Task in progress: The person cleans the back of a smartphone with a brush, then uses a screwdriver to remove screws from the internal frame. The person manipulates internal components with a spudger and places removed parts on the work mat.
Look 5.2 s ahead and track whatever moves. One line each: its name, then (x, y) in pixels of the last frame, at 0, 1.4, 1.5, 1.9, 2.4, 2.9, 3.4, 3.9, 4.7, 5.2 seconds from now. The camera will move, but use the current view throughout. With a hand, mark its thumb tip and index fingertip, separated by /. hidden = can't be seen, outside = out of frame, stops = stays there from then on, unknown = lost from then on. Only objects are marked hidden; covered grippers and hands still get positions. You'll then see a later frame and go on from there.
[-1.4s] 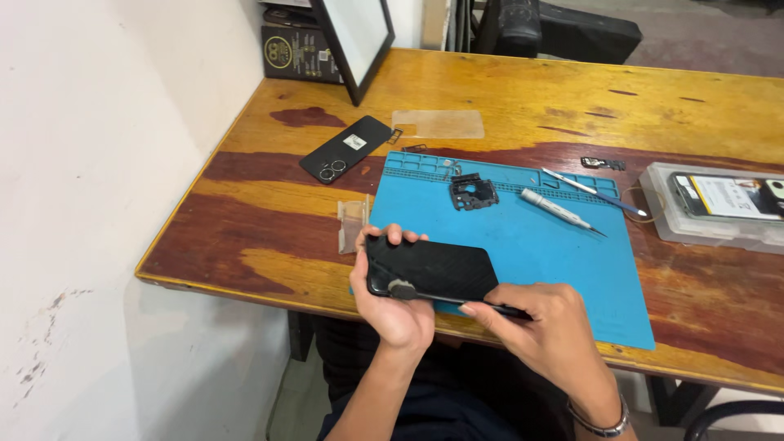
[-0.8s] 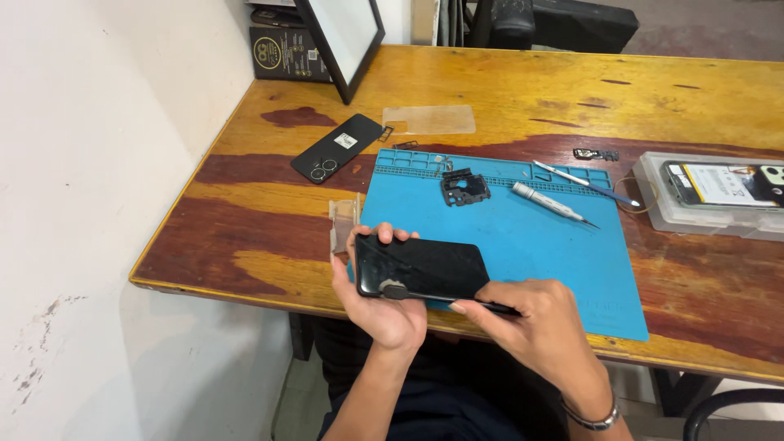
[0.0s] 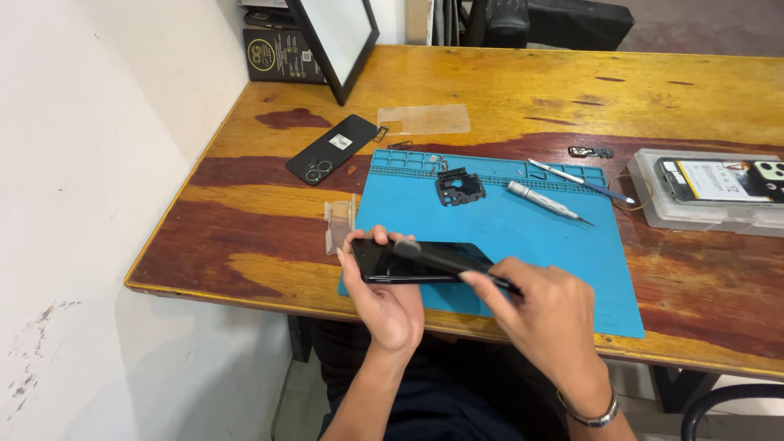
black phone screen panel: (423, 262) (427, 266) (428, 264) (427, 262) (426, 260) (454, 264) (445, 266) (442, 263) (440, 265) (415, 263)
black toothbrush: (468, 271) (416, 296) (414, 299) (410, 300) (414, 288) (545, 232) (535, 257) (526, 256) (527, 261) (538, 270)
left hand: (338, 254)/(367, 235) (418, 283)/(403, 276) (417, 281)/(403, 274) (416, 278)/(401, 272) (410, 274)/(404, 269) (412, 288)/(410, 288) (401, 289)/(397, 283) (396, 286)/(402, 278) (435, 312)/(435, 227) (403, 299)/(386, 239)
right hand: (469, 279)/(494, 280) (432, 307)/(426, 271) (431, 306)/(426, 269) (417, 292)/(422, 268) (432, 293)/(428, 265) (551, 247)/(554, 257) (529, 265)/(534, 256) (528, 265)/(535, 253) (538, 287)/(545, 241) (700, 226)/(712, 150)

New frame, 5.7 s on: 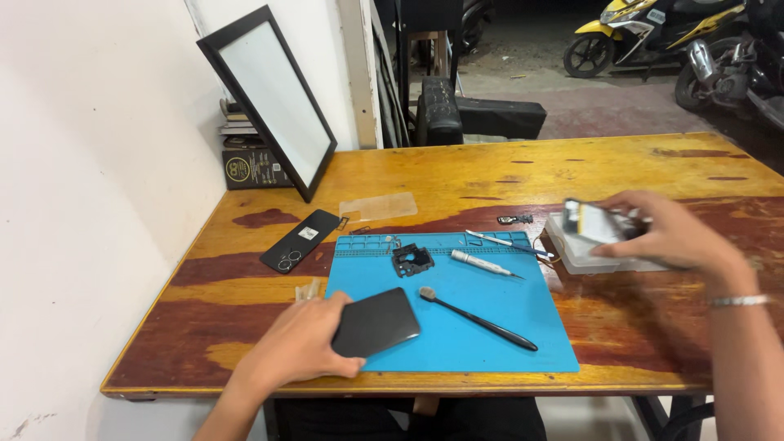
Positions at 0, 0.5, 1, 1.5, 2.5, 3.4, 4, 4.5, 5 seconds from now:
black phone screen panel: (365, 327) (257, 287) (265, 284) (264, 283) (252, 299) stops
black toothbrush: (478, 320) (478, 320) (478, 320) (475, 315) (516, 331) (488, 328) (506, 322) (494, 336) (482, 326)
opened smartphone with exposed battery: (615, 224) (412, 332) (422, 319) (426, 326) (418, 322) stops
white square camera lens cover: hidden hidden (456, 308) (479, 291) stops
left hand: (361, 364)/(342, 304) (281, 304)/(238, 302) (285, 301)/(239, 289) (284, 302)/(248, 290) (400, 346)/(395, 302) (402, 347)/(395, 305) (400, 347)/(395, 305) (481, 352)/(463, 299) (479, 347)/(459, 304)
right hand: (596, 255)/(606, 207) (392, 367)/(402, 302) (469, 318)/(478, 298) (505, 333)/(489, 312) (531, 328)/(547, 328) (504, 331)/(521, 336) (522, 324)/(542, 326) (531, 362)/(510, 326) (507, 360)/(493, 319)

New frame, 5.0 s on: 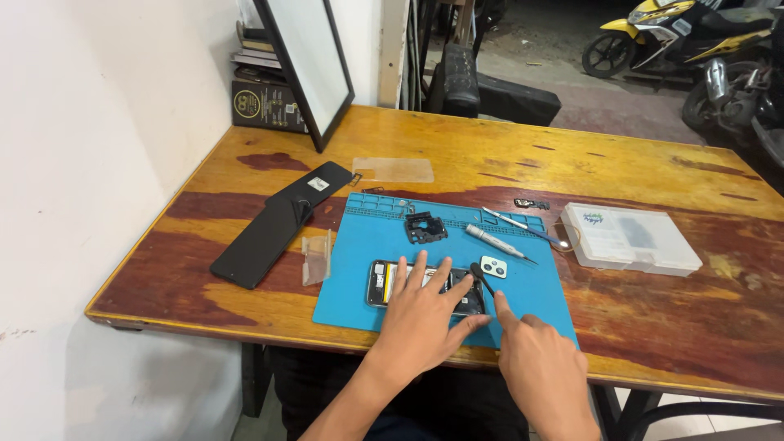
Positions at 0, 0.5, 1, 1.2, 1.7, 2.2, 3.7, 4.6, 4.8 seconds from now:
black toothbrush: (500, 300) (504, 318) (511, 347) (504, 307) (509, 338) (500, 304) (496, 321) (506, 344) (499, 300)
left hand: (488, 321)/(469, 277) (494, 339)/(469, 278) (493, 338)/(467, 280) (493, 338)/(468, 280) (493, 335)/(467, 279) (490, 334)/(467, 279) (488, 326)/(468, 276) (497, 334)/(467, 276) (492, 323)/(467, 274)
right hand: (509, 337)/(500, 296) (528, 361)/(512, 317) (537, 390)/(517, 340) (521, 346)/(506, 302) (532, 384)/(512, 335) (520, 342)/(504, 295) (519, 368)/(500, 316) (532, 388)/(508, 336) (519, 340)/(501, 292)

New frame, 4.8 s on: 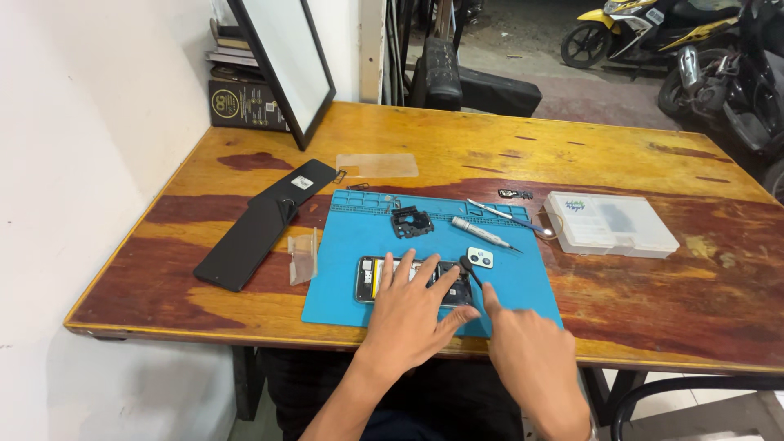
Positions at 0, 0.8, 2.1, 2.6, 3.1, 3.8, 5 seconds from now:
black toothbrush: (486, 292) (489, 285) (479, 254) (430, 252) (486, 250) (485, 256) (484, 259)
left hand: (480, 314)/(454, 267) (467, 309)/(435, 271) (460, 341)/(434, 296) (455, 339)/(433, 294) (453, 340)/(431, 294) (452, 336)/(428, 298) (451, 336)/(423, 303)
right hand: (507, 329)/(488, 283) (508, 315)/(489, 282) (490, 261)/(467, 255) (439, 254)/(426, 252) (500, 257)/(487, 254) (494, 263)/(483, 258) (493, 265)/(479, 260)

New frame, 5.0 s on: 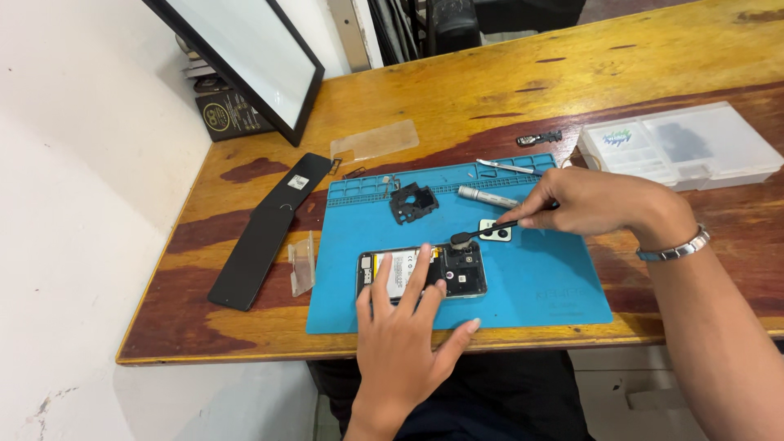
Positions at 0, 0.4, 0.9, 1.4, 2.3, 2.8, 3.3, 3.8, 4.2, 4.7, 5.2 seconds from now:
black toothbrush: (507, 224) (506, 225) (506, 226) (505, 226) (504, 222) (450, 228) (504, 183) (519, 162) (515, 175) (502, 195) (493, 223)
opened smartphone with exposed battery: (421, 273) (420, 273) (421, 273) (422, 275) (426, 271) (427, 268) (433, 264) (444, 281) (442, 279) (440, 260) (428, 268)
left hand: (472, 325)/(438, 290) (477, 325)/(438, 291) (472, 324)/(437, 290) (476, 327)/(440, 298) (481, 319)/(453, 284) (477, 316)/(451, 280) (442, 285)/(383, 233) (426, 300)/(395, 260) (427, 298)/(392, 256) (430, 286)/(403, 231) (466, 324)/(431, 280)
right hand: (518, 231)/(503, 225) (519, 231)/(508, 228) (519, 233)/(503, 228) (514, 234)/(504, 230) (515, 230)/(496, 224) (470, 236)/(447, 226) (516, 197)/(506, 183) (528, 175)/(514, 160) (524, 187)/(512, 172) (518, 200)/(506, 198) (511, 231)/(488, 221)

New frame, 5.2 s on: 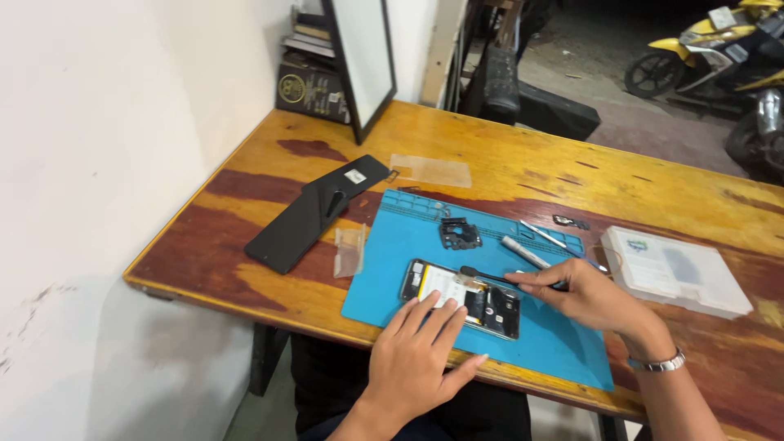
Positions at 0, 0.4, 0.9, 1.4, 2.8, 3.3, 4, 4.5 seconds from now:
black toothbrush: (514, 282) (457, 269) (461, 286) (564, 343) (536, 339) (440, 312) (453, 315) (533, 336)
left hand: (483, 360)/(460, 311) (472, 349)/(458, 314) (437, 326)/(403, 281) (448, 356)/(412, 269) (438, 347)/(410, 272) (436, 343)/(410, 271) stops
right hand: (529, 294)/(510, 279) (475, 289)/(454, 268) (473, 303)/(454, 277) (573, 360)/(549, 338) (551, 358)/(525, 336) (463, 324)/(445, 309) (480, 334)/(457, 315) (546, 349)/(523, 326)

